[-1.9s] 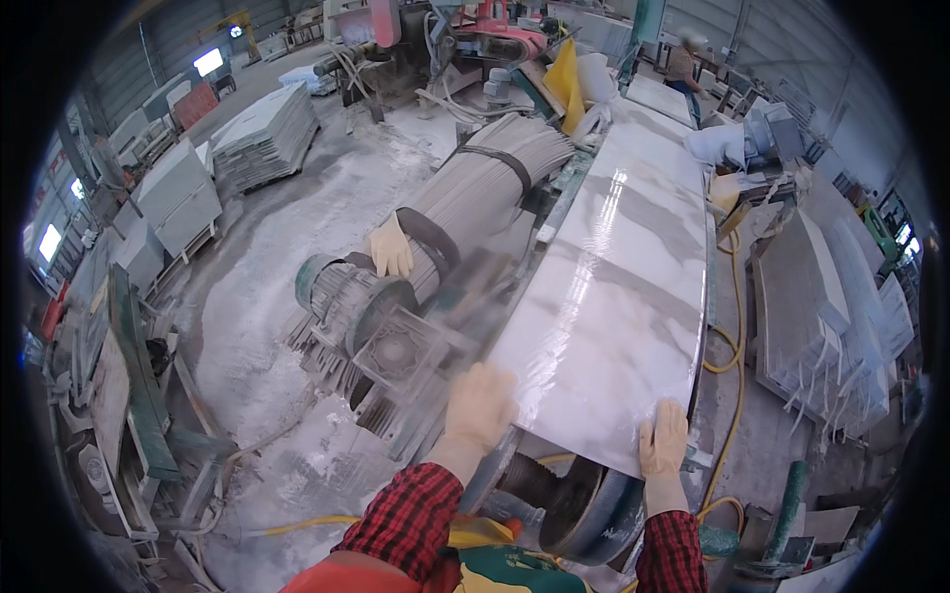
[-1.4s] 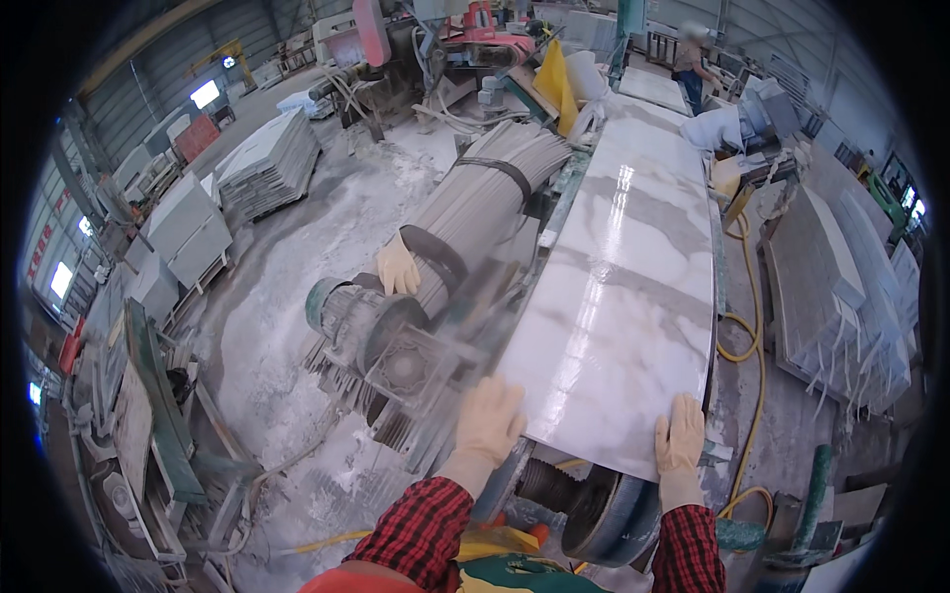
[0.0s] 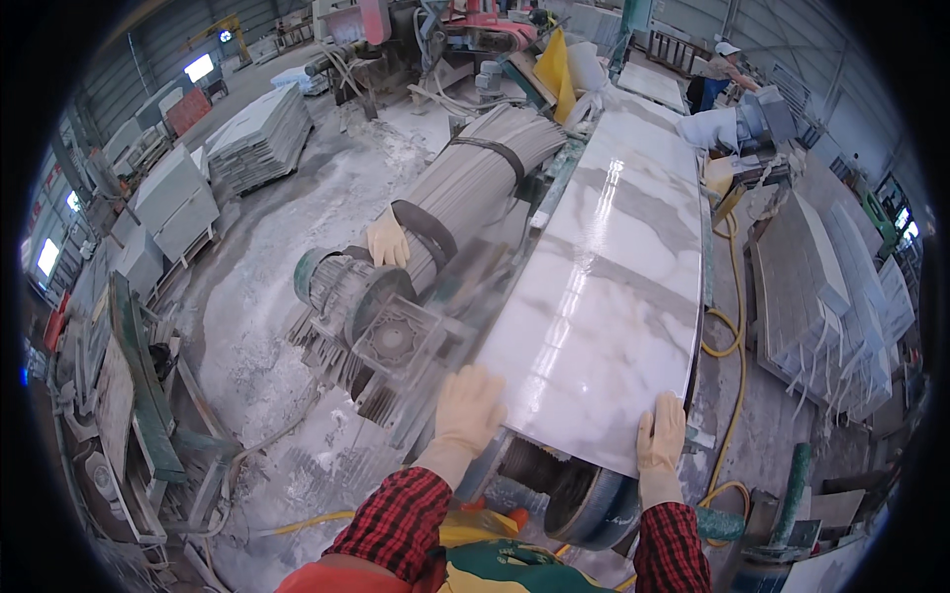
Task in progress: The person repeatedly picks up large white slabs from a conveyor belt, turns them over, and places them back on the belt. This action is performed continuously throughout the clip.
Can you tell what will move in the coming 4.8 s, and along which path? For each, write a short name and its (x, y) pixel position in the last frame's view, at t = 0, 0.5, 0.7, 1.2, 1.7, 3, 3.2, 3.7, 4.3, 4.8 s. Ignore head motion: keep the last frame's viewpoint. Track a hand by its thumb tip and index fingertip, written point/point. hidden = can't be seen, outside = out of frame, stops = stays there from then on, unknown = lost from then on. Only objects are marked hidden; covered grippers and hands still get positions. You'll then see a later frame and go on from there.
white marble slab with grey veins: (594, 353) (593, 357) (593, 359) (591, 362) (590, 365) (590, 377) (585, 379) (577, 382) (578, 390) (576, 392)
left hand: (502, 409)/(500, 382) (498, 416)/(497, 385) (496, 414)/(496, 392) (494, 419)/(493, 396) (493, 427)/(492, 399) (490, 404)/(492, 374) (498, 387)/(498, 356) (498, 379)/(499, 349) (500, 385)/(501, 356) (497, 387)/(495, 358)
right hand: (648, 418)/(664, 397) (647, 421)/(663, 402) (645, 423)/(662, 403) (645, 426)/(662, 407) (644, 431)/(661, 412) (635, 439)/(648, 428) (634, 441)/(646, 431) (632, 446)/(645, 436) (631, 452)/(644, 441) (629, 456)/(643, 443)

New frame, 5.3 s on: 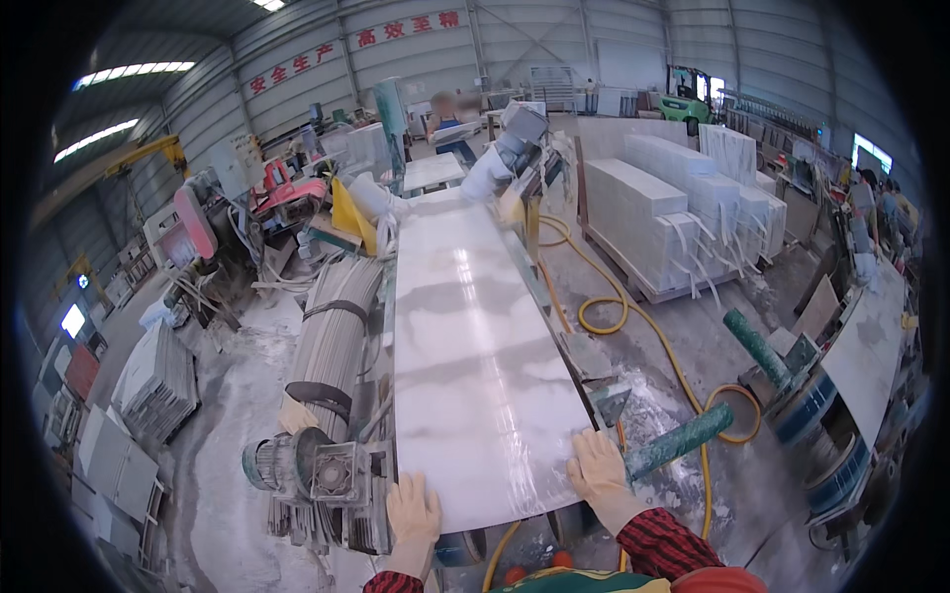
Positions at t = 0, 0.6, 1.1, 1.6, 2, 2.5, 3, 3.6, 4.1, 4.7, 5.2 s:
white marble slab with grey veins: (491, 436) (498, 446) (498, 444) (496, 448) (498, 451) (498, 454) (501, 458) (500, 463) stops
left hand: (432, 497)/(418, 477) (438, 552)/(422, 526) (463, 518)/(457, 502) (450, 510)/(445, 499) (455, 512)/(448, 497) (457, 515)/(449, 500) (458, 520)/(451, 505) (458, 525)/(451, 510) (459, 529)/(452, 514) (477, 552)/(470, 528) (475, 573)/(489, 538)
right hand: (571, 465)/(577, 441) (597, 506)/(598, 484) (563, 494)/(563, 477) (559, 494)/(561, 482) (562, 497)/(564, 488) (565, 500)/(566, 490) (567, 504)/(567, 495) (569, 509)/(569, 500) (568, 514)/(570, 504) (572, 520)/(572, 505) (581, 569)/(581, 564)

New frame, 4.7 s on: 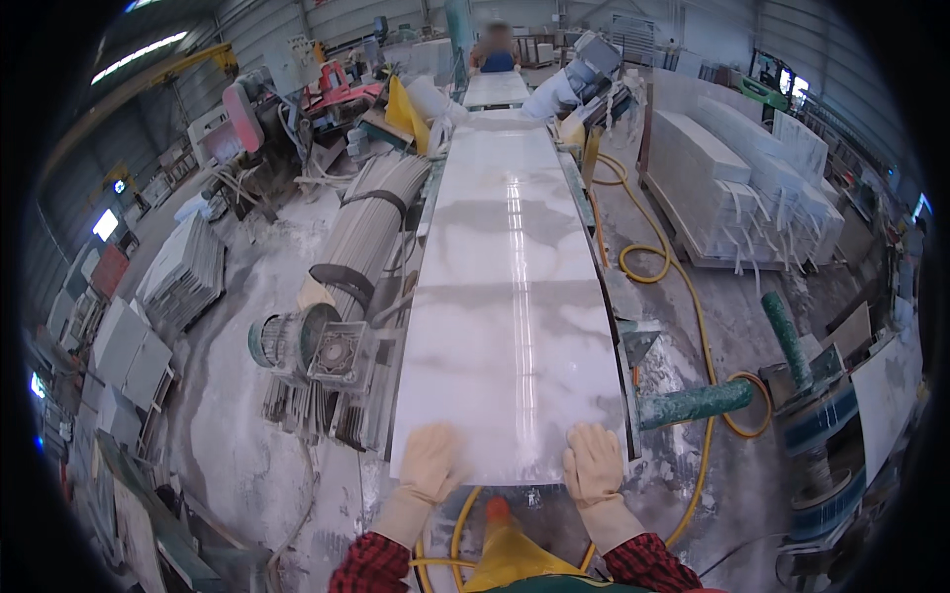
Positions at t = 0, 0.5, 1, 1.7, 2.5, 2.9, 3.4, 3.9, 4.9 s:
white marble slab with grey veins: (509, 381) (509, 380) (511, 394) (512, 399) (509, 409) (515, 411) (559, 409) (765, 424) (807, 469)
left hand: (464, 464)/(463, 436) (456, 487)/(479, 451) (465, 488)/(486, 462) (471, 493)/(490, 469) (463, 462)/(481, 434) (496, 310)/(481, 314) (526, 302)/(495, 305) (687, 336)/(668, 352) (793, 395)/(771, 401)
right hand: (570, 451)/(574, 435) (563, 511)/(564, 507) (563, 489)/(566, 480) (566, 486)/(564, 483) (567, 493)/(557, 494) (564, 500)/(559, 505) (593, 520)/(586, 520) (808, 492)/(806, 487) (801, 543)/(803, 540)

